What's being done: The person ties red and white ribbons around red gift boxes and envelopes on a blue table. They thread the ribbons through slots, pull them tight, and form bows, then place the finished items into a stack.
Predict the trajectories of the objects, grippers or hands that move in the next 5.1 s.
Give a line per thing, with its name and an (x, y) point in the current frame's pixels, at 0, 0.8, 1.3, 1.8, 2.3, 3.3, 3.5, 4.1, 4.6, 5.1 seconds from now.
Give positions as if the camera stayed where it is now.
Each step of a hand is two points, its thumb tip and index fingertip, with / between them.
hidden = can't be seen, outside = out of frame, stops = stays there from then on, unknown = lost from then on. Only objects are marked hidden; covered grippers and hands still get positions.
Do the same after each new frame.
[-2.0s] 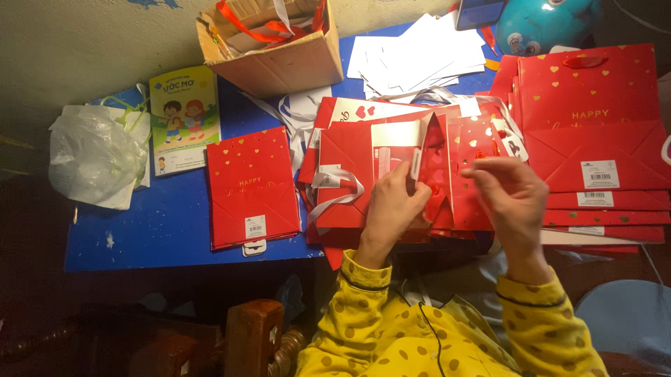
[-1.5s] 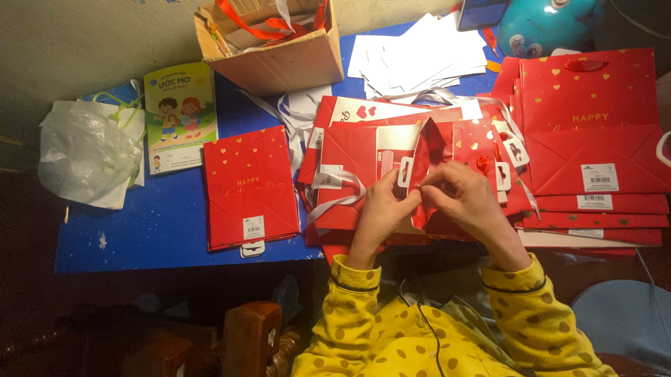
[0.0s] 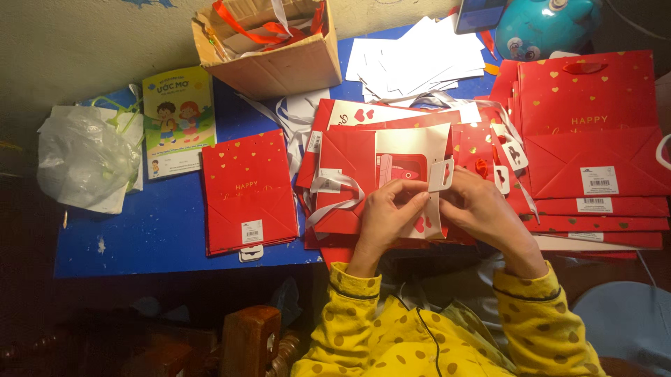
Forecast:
white ribbon: (433, 209) (435, 213) (434, 216) (431, 213) (434, 212) (417, 188) (424, 196) (412, 196) (402, 186) (397, 183)
left hand: (426, 195)/(425, 187) (424, 198)/(424, 190) (425, 196)/(424, 189) (424, 198)/(424, 191) (426, 202)/(425, 197) (400, 187)/(402, 176) (420, 200)/(422, 185) (429, 203)/(425, 197) (411, 188)/(414, 184) (411, 188)/(411, 187)
right hand: (440, 201)/(433, 184) (444, 195)/(435, 179) (441, 207)/(434, 192) (439, 204)/(440, 200) (439, 204)/(437, 195) (445, 206)/(434, 185) stops

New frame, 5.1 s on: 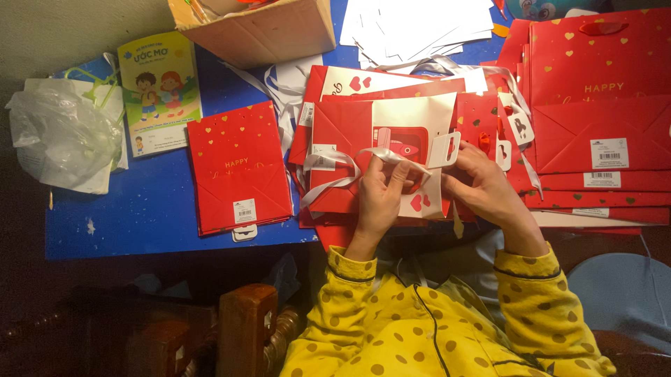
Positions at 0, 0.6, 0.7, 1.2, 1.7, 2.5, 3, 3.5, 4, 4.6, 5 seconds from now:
white ribbon: (393, 157) (395, 155) (393, 159) (385, 144) (385, 137) (375, 146) (372, 155) (389, 152) (409, 105) (403, 188) (388, 214)
left hand: (409, 161)/(409, 161) (423, 177)/(420, 168) (425, 180)/(422, 173) (423, 176)/(420, 165) (413, 167)/(413, 163) (418, 170)/(419, 163) (400, 164)/(402, 162) (416, 168)/(419, 160) (401, 84)/(408, 71) (425, 125)/(429, 134) (419, 120)/(422, 131)
right hand: (442, 182)/(432, 161) (446, 182)/(434, 160) (445, 183)/(433, 160) (446, 185)/(434, 159) (442, 180)/(434, 160) (441, 179)/(433, 158) (453, 167)/(437, 156) (442, 168)/(439, 154) (442, 168)/(439, 152) (443, 167)/(447, 136) (443, 168)/(451, 123)

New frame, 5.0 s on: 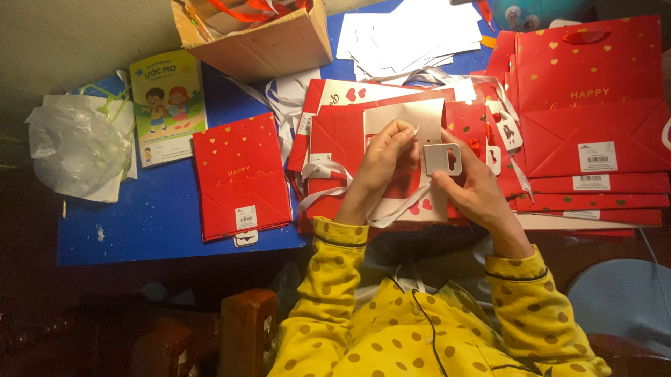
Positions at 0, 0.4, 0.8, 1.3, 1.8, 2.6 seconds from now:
white ribbon: (382, 220) (387, 225) (387, 226) (388, 228) (388, 227) (400, 221)
left hand: (410, 129)/(414, 139) (420, 140)/(419, 154) (425, 145)/(423, 158) (422, 145)/(422, 144) (415, 150)/(424, 137) (420, 152)/(421, 143)

